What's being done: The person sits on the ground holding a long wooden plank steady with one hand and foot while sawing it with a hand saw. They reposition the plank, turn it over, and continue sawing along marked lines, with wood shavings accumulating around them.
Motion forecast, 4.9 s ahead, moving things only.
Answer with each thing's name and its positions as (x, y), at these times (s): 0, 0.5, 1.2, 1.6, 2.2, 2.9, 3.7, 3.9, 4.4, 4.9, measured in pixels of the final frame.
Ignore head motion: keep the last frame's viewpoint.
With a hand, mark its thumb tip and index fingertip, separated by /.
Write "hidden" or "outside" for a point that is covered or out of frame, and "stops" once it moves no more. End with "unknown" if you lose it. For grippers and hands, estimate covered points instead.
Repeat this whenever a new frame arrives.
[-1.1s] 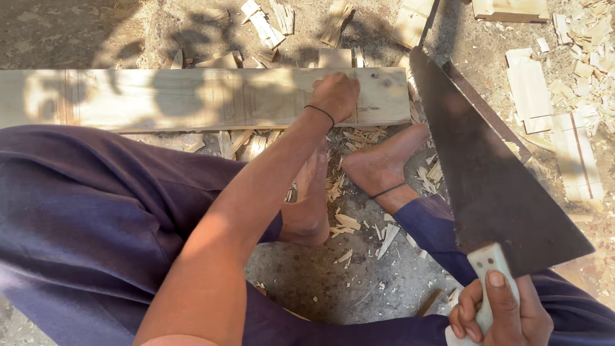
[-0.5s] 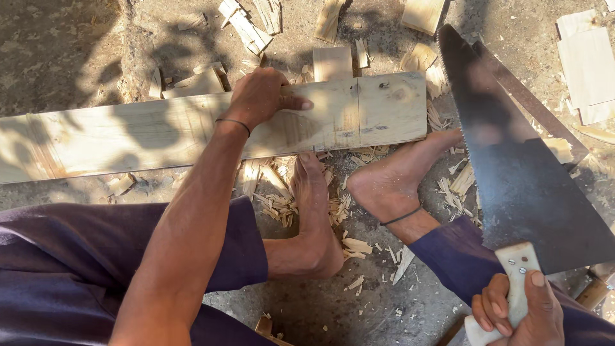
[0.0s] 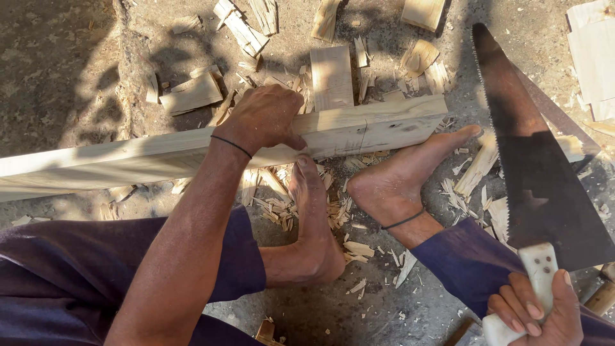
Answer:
long wooden plank: (192, 157) (190, 152) (200, 139) (194, 99) (225, 104) (219, 122) (207, 122) (204, 122) (201, 116) (206, 118)
hand saw with white handle: (533, 187) (534, 185) (524, 189) (533, 197) (534, 191) (513, 203) (517, 187) (490, 189) (440, 195) (433, 196)
left hand: (302, 150)/(285, 120) (306, 150)/(288, 117) (209, 159)/(215, 128) (184, 116)/(189, 86) (228, 112)/(243, 85) (329, 135)/(332, 84) (360, 116)/(364, 60) (365, 135)/(356, 63) (356, 137)/(360, 58) (357, 140)/(364, 57)
right hand: (569, 272)/(536, 258) (559, 269)/(530, 259) (542, 264)/(525, 268) (547, 273)/(527, 272) (551, 272)/(530, 262) (503, 275)/(494, 278) (502, 277)/(499, 257) (489, 284)/(477, 271) (438, 276)/(436, 236) (430, 278)/(422, 255)

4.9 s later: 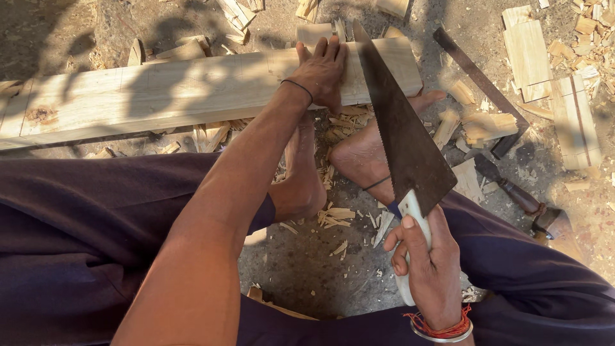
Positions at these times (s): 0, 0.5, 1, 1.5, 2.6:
hand saw with white handle: (408, 149) (404, 140) (406, 137) (404, 139) (400, 128)
left hand: (334, 119)/(340, 42) (331, 114)/(338, 38) (330, 110)/(340, 39) stops
right hand: (408, 217)/(400, 203) (400, 205)/(396, 195) (405, 200)/(396, 190) (405, 203)/(396, 198) (395, 189)/(387, 184)

